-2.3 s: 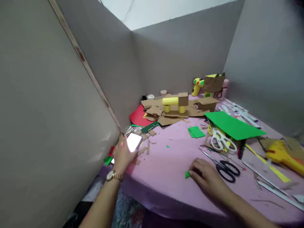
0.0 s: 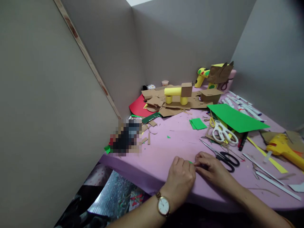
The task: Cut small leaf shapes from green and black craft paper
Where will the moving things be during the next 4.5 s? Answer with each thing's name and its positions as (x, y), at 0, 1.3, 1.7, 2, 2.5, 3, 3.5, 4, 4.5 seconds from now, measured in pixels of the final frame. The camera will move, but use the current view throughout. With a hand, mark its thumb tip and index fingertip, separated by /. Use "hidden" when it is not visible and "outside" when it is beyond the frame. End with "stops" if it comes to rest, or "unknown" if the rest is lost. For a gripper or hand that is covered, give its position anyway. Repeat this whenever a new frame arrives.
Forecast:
small folded green paper piece: (191, 163) (192, 165) (193, 165) (193, 151) (193, 128) (196, 125) (197, 121) (196, 124) (194, 127)
left hand: (190, 169)/(192, 171) (197, 181)/(196, 172) (195, 177)/(194, 179) (193, 169)/(191, 171) (192, 132)/(189, 133) (193, 126)/(196, 122) (197, 126)/(202, 123) (195, 126)/(197, 124) (193, 128)/(193, 129)
right hand: (194, 165)/(195, 171) (209, 171)/(202, 167) (209, 170)/(201, 167) (204, 165)/(199, 162) (193, 124)/(194, 128) (196, 122)/(197, 121) (198, 122)/(197, 123) (197, 125)/(196, 127) (198, 129)/(195, 128)

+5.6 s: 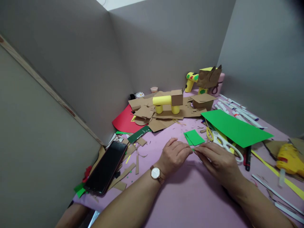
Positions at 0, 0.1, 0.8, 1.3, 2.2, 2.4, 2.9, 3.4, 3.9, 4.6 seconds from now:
small folded green paper piece: (193, 149) (193, 149) (193, 151) (201, 147) (196, 154) (201, 152) (201, 152) (203, 157) (200, 159) (193, 161)
left hand: (190, 152)/(192, 153) (190, 152)/(192, 153) (190, 152)/(192, 153) (190, 151)/(190, 154) (195, 154)/(191, 158) (199, 152)/(198, 155) (200, 154)/(197, 156) (203, 156)/(201, 160) (199, 158)/(197, 164) (191, 155)/(194, 160)
right hand: (198, 153)/(193, 152) (198, 153)/(192, 153) (195, 155)/(192, 152) (205, 150)/(202, 150) (199, 152)/(196, 154) (202, 152)/(201, 151) (202, 150)/(201, 151) (203, 152)/(202, 155) (202, 153)/(202, 156) (194, 160)/(197, 166)

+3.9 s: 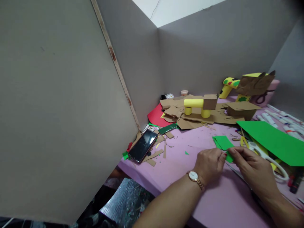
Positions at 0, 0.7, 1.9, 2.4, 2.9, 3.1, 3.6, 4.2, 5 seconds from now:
small folded green paper piece: (228, 156) (220, 157) (212, 142) (216, 144) (214, 142) (218, 147) (226, 160) (216, 179) (215, 188)
left hand: (227, 155)/(224, 161) (219, 151)/(221, 156) (211, 139)/(210, 141) (214, 140)/(214, 143) (212, 140)/(212, 141) (215, 144)/(216, 145) (222, 157)/(224, 157) (202, 171)/(204, 167) (176, 158)/(178, 152)
right hand: (232, 151)/(231, 154) (221, 155)/(223, 163) outside unknown

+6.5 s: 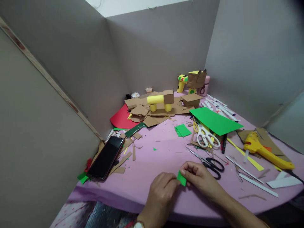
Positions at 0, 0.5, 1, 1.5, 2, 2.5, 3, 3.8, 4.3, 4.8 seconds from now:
small folded green paper piece: (182, 179) (181, 178) (178, 177) (176, 175) (177, 178) (174, 177) (179, 177) (184, 197) (187, 196) (185, 193)
left hand: (177, 186)/(182, 186) (179, 185)/(184, 184) (172, 180)/(175, 182) (169, 176)/(169, 174) (176, 182)/(179, 171) (172, 178)/(177, 175) (170, 177)/(174, 170) (183, 191)/(183, 189) (185, 191)/(185, 191) (185, 192)/(183, 194)
right hand: (179, 170)/(181, 177) (184, 166)/(179, 174) (181, 172)/(176, 175) (180, 173)/(179, 180) (180, 175)/(180, 183) (179, 175)/(180, 182) (179, 174)/(180, 183) (186, 191)/(186, 202) (188, 192)/(190, 204) (189, 193)/(191, 205)

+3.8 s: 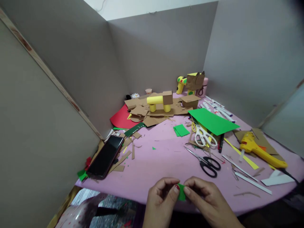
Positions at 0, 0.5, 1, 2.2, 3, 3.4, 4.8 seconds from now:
small folded green paper piece: (181, 193) (184, 191) (182, 189) (181, 190) (176, 184) (175, 186) (174, 166)
left hand: (180, 186)/(180, 185) (182, 187)/(183, 187) (182, 188)/(180, 190) (179, 186)/(176, 193) (169, 183)/(171, 183) (172, 193)/(176, 194) (168, 168)/(172, 171)
right hand: (183, 187)/(183, 198) (185, 187)/(187, 199) (185, 189)/(188, 200) (184, 185)/(186, 194) (184, 189)/(176, 189) (180, 189)/(177, 194) (177, 165)/(178, 170)

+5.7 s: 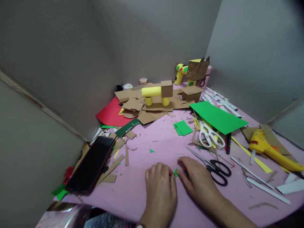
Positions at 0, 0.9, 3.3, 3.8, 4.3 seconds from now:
small folded green paper piece: (176, 173) (189, 194) outside outside outside
left hand: (171, 176)/(174, 179) (180, 201)/(189, 201) outside unknown
right hand: (180, 170)/(177, 169) (194, 196)/(192, 200) unknown

